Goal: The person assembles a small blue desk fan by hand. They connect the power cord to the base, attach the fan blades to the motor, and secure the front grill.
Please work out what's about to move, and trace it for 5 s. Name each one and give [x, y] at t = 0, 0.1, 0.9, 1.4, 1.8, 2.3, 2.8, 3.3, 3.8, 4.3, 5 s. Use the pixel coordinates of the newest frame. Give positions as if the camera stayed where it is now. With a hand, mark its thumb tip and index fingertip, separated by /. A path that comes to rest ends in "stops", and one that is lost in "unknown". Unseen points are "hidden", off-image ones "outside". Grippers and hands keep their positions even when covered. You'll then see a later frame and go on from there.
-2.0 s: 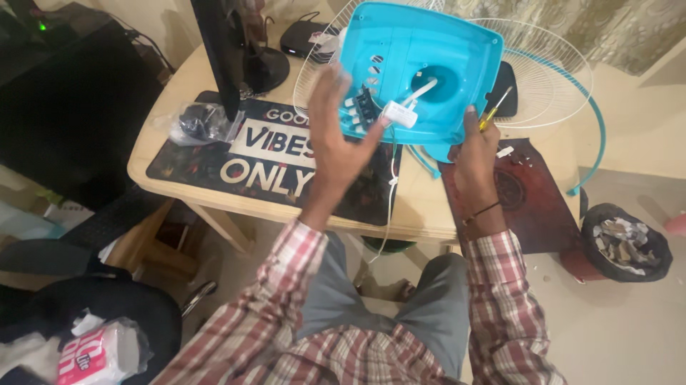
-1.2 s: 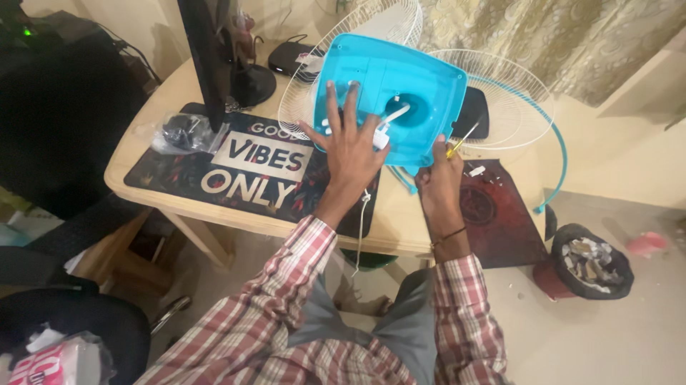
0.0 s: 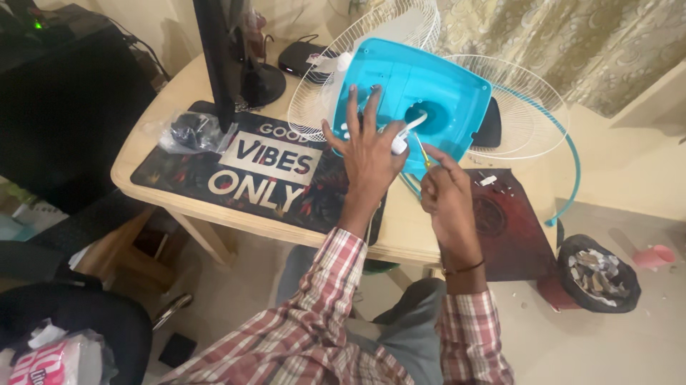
yellow screwdriver: [424, 156] [424, 156] [420, 160] [419, 161] [422, 158] [423, 158] [426, 159] [425, 157] [431, 155] [432, 155] [427, 143]
left hand: [402, 146]/[402, 134] [402, 144]/[403, 132] [406, 147]/[405, 135] [407, 147]/[408, 136] [416, 160]/[411, 128] [387, 172]/[372, 150] [406, 145]/[396, 139] [407, 145]/[397, 134] [407, 147]/[391, 130] [405, 148]/[390, 131] [406, 145]/[388, 126]
right hand: [431, 168]/[421, 151] [430, 165]/[420, 149] [428, 168]/[416, 155] [428, 168]/[419, 158] [428, 167]/[420, 152] [429, 167]/[420, 152] [436, 166]/[424, 151] [433, 167]/[423, 153] [442, 159]/[430, 152] [437, 159]/[424, 152] [441, 168]/[441, 154]

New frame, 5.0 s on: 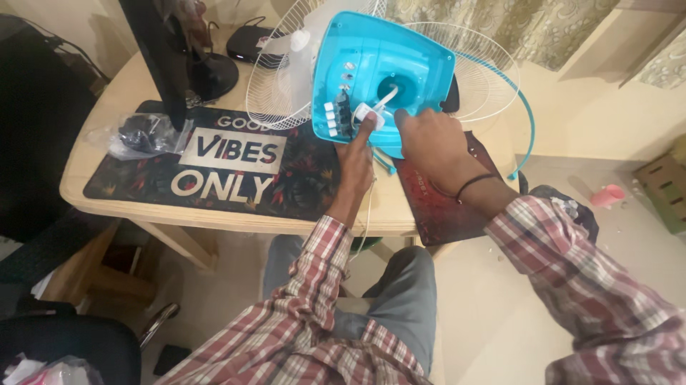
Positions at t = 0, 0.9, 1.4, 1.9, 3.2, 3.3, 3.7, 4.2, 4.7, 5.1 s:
yellow screwdriver: [392, 114] [415, 123] [393, 130] [395, 129] hidden hidden [400, 116] [406, 107] [393, 107] [382, 104]
right hand: [410, 139]/[407, 125] [412, 129]/[410, 116] [403, 132]/[384, 128] [400, 131]/[388, 129] [396, 134]/[395, 125] [394, 137]/[395, 115] [407, 135]/[408, 119] [389, 104]/[396, 114] [377, 111]/[387, 116] [379, 113]/[386, 112]

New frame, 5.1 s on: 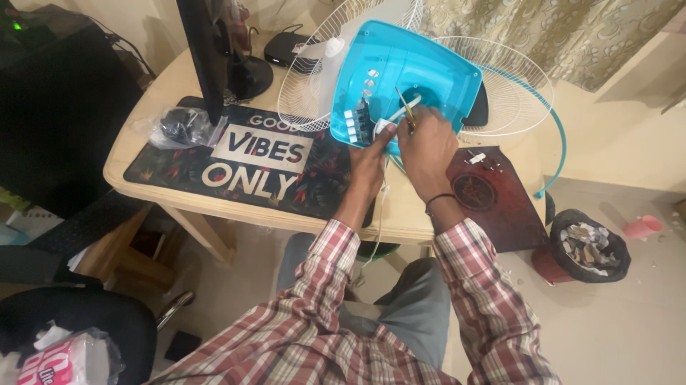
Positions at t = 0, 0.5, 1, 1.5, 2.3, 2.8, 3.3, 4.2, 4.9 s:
blue desk fan: [399, 79] [399, 78] [398, 82] [385, 87] [385, 88] [389, 91] [392, 91] stops
yellow screwdriver: [408, 111] [441, 121] [472, 131] [546, 169] [497, 168] [497, 174] [463, 188] [484, 206] [484, 206]
white capacitor with wired switch block: [382, 127] [381, 128] [385, 135] [379, 129] [380, 133] [380, 136] [382, 139] [376, 140] [388, 141]
left hand: [392, 130]/[374, 109] [394, 130]/[378, 109] [387, 130]/[373, 115] [380, 123]/[366, 108] [381, 127]/[363, 110] [381, 128]/[367, 114] [383, 133]/[368, 116] [386, 145]/[379, 133] [365, 146]/[377, 148]
right hand: [404, 120]/[411, 120] [401, 131]/[407, 127] [442, 139]/[442, 136] [519, 162]/[519, 159] [492, 174]/[493, 169] [496, 188]/[499, 177] [467, 188]/[481, 168] [385, 155]/[380, 124] [391, 152]/[396, 135]

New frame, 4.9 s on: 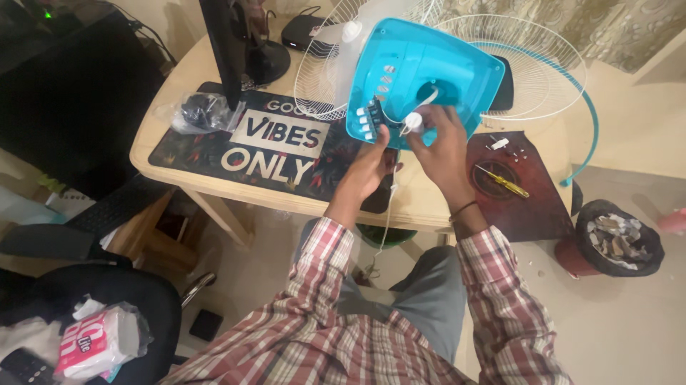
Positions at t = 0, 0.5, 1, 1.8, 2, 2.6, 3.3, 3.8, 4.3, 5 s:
blue desk fan: [416, 75] [414, 83] [419, 84] [428, 97] [429, 100] [421, 97] [427, 120] [418, 123] stops
white power cord: [388, 214] [388, 214] [388, 214] [388, 214] [388, 214] [441, 210] [358, 110] [340, 120] [327, 127] [331, 150]
white capacitor with wired switch block: [408, 122] [423, 124] [466, 107] [503, 108] [497, 110] [481, 100] [494, 123] [489, 132] [474, 141] [470, 142]
left hand: [384, 127]/[397, 130] [359, 126]/[398, 133] [349, 129]/[394, 129] [380, 144]/[408, 144] [387, 151]/[413, 148] [436, 222]/[440, 217] [387, 79]/[404, 62] unknown
right hand: [412, 133]/[418, 116] [422, 130]/[433, 109] [457, 104]/[477, 87] [505, 101]/[518, 95] [503, 100]/[507, 91] [496, 89]/[494, 85] [508, 107]/[507, 104] [502, 113]/[497, 108] [484, 130]/[489, 127] [472, 132]/[483, 125]

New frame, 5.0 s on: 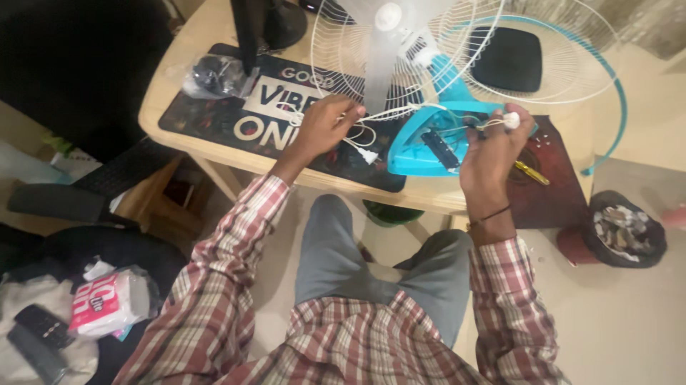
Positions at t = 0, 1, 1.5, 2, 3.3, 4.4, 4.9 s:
blue desk fan: [442, 102] [450, 111] [455, 102] [461, 85] [450, 101] [449, 83] [449, 83]
white power cord: [348, 123] [304, 142] stops
white capacitor with wired switch block: [493, 124] [494, 131] [507, 132] [501, 135] [479, 157] [477, 167] [477, 167]
left hand: [363, 109]/[355, 112] [441, 139]/[439, 103] [428, 87]/[425, 75] [428, 62]/[424, 53] [425, 98]/[426, 86] [372, 128]/[368, 114] [346, 112]/[347, 104]
right hand: [497, 114]/[510, 107] [503, 120]/[513, 111] [510, 123]/[526, 113] [504, 126]/[515, 120] [481, 156]/[486, 148] [509, 192]/[526, 172] [442, 124]/[455, 106]

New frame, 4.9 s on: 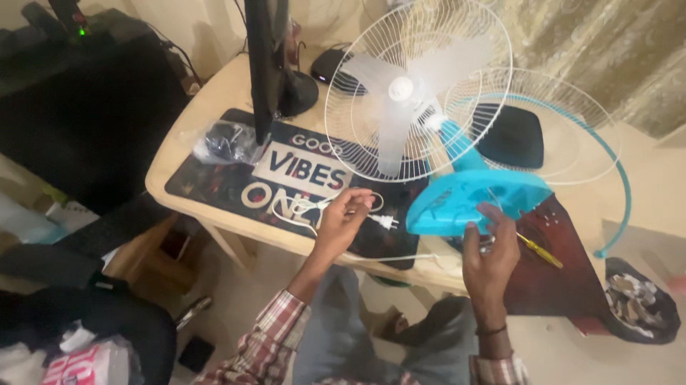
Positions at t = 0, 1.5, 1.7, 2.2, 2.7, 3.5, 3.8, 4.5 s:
blue desk fan: [459, 160] [459, 149] [464, 148] [453, 138] [460, 136] [460, 143] [461, 142] [462, 149]
left hand: [370, 203]/[370, 193] [391, 84]/[397, 83] [391, 83]/[397, 83] [376, 80]/[389, 79] [383, 77]/[391, 89] [343, 101]/[342, 103] [341, 95]/[343, 98] [338, 89]/[342, 94]
right hand: [471, 224]/[484, 207] [481, 121]/[480, 123] [438, 79]/[449, 80] [394, 86]/[403, 68] [425, 70]/[433, 44] [499, 62]/[491, 70] [509, 67]/[492, 71] [495, 149]/[475, 140]

